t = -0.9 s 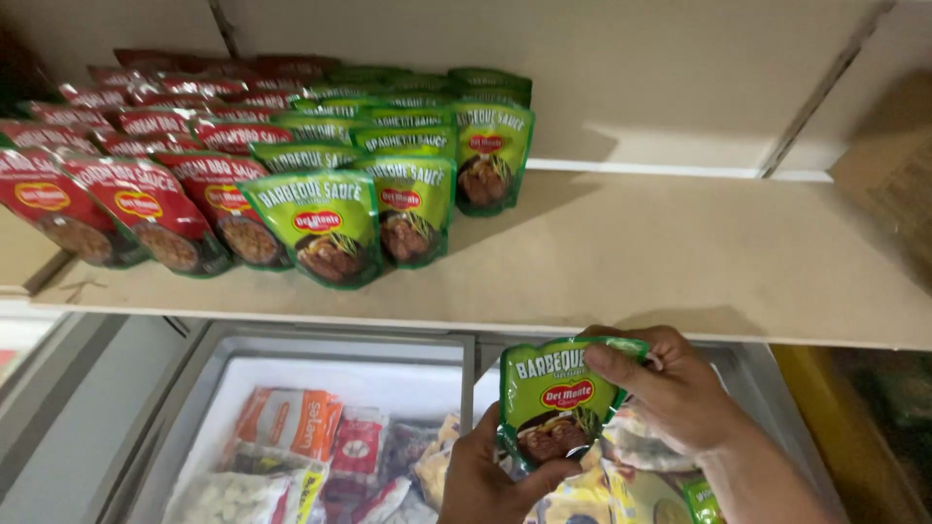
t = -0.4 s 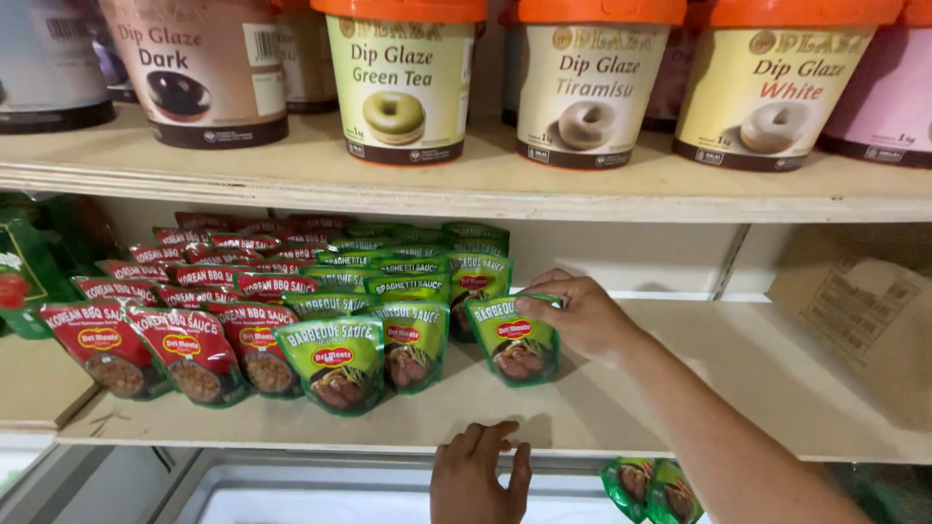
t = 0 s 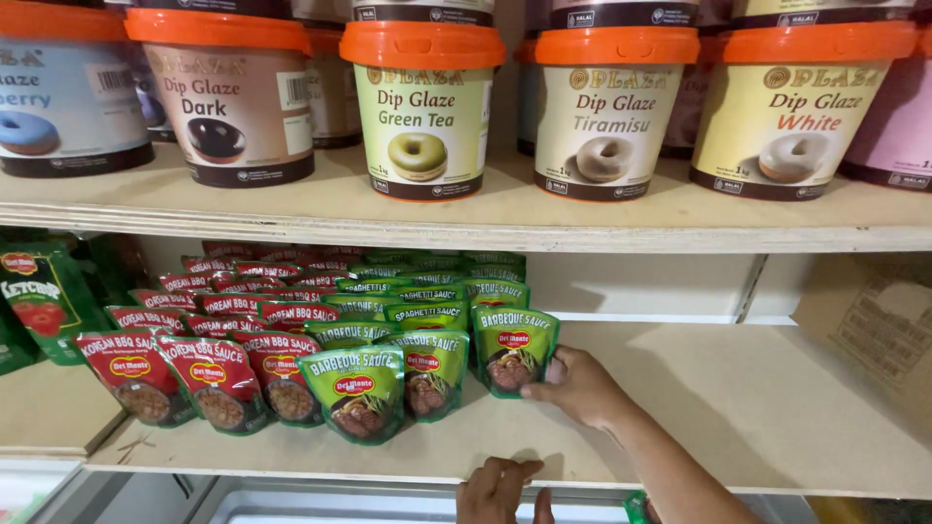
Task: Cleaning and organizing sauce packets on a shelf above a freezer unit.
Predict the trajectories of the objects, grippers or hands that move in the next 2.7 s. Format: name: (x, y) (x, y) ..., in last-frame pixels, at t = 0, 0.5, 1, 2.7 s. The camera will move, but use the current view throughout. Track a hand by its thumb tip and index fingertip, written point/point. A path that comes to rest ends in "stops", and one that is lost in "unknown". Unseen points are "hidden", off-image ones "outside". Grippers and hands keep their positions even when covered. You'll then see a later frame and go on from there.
green barbeque sauce pouch: (513, 351) (500, 340) (505, 342) (422, 325)
left hand: (539, 496)/(535, 467) (540, 500)/(536, 463) (528, 487)/(535, 470) outside
right hand: (520, 385)/(525, 361) (520, 360)/(528, 351) (517, 378)/(526, 356) outside

